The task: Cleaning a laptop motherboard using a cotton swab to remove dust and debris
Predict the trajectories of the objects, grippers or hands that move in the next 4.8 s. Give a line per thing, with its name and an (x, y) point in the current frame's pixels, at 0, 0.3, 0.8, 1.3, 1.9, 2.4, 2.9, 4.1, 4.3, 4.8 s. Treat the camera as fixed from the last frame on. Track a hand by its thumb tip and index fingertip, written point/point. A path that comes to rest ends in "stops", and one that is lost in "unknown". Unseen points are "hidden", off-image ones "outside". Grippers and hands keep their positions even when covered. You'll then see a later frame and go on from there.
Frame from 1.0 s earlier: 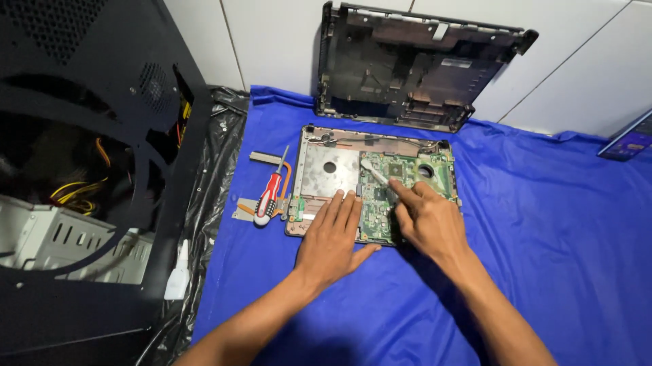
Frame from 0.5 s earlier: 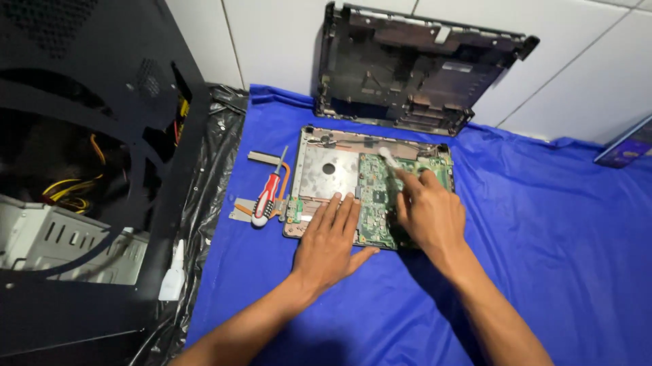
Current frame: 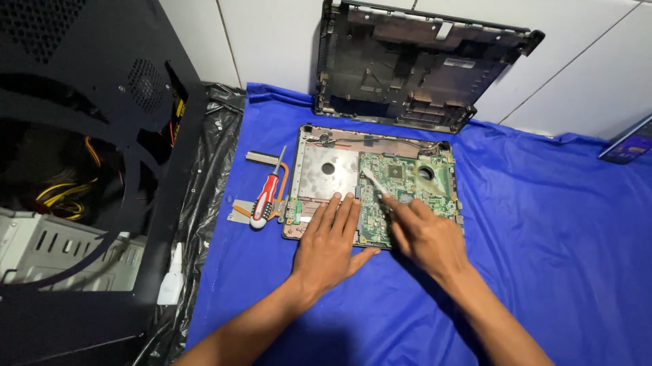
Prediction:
white toothbrush: (380, 188) (398, 196) (413, 201) (424, 205) (425, 212) (413, 212) (428, 198) (421, 199) (426, 203) (417, 218)
right hand: (394, 221)/(385, 204) (414, 220)/(413, 217) (422, 218)/(421, 215) (435, 217)/(442, 216) (437, 228)/(445, 226) (419, 227)/(423, 226) (441, 206)/(457, 222) (428, 208)/(448, 222) (435, 212)/(451, 224) (427, 227)/(442, 233)

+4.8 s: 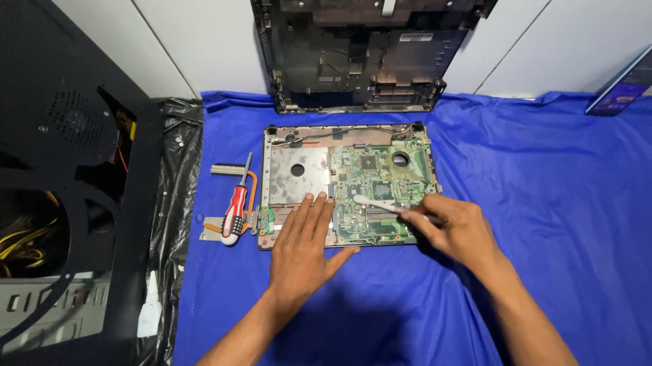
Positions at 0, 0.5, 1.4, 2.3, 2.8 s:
white toothbrush: (393, 208) (395, 195) (384, 194) (396, 200) (409, 194)
right hand: (404, 217)/(421, 221) (406, 201)/(411, 199) (409, 201)/(396, 197) (412, 202)/(408, 197) (428, 192)/(422, 188)

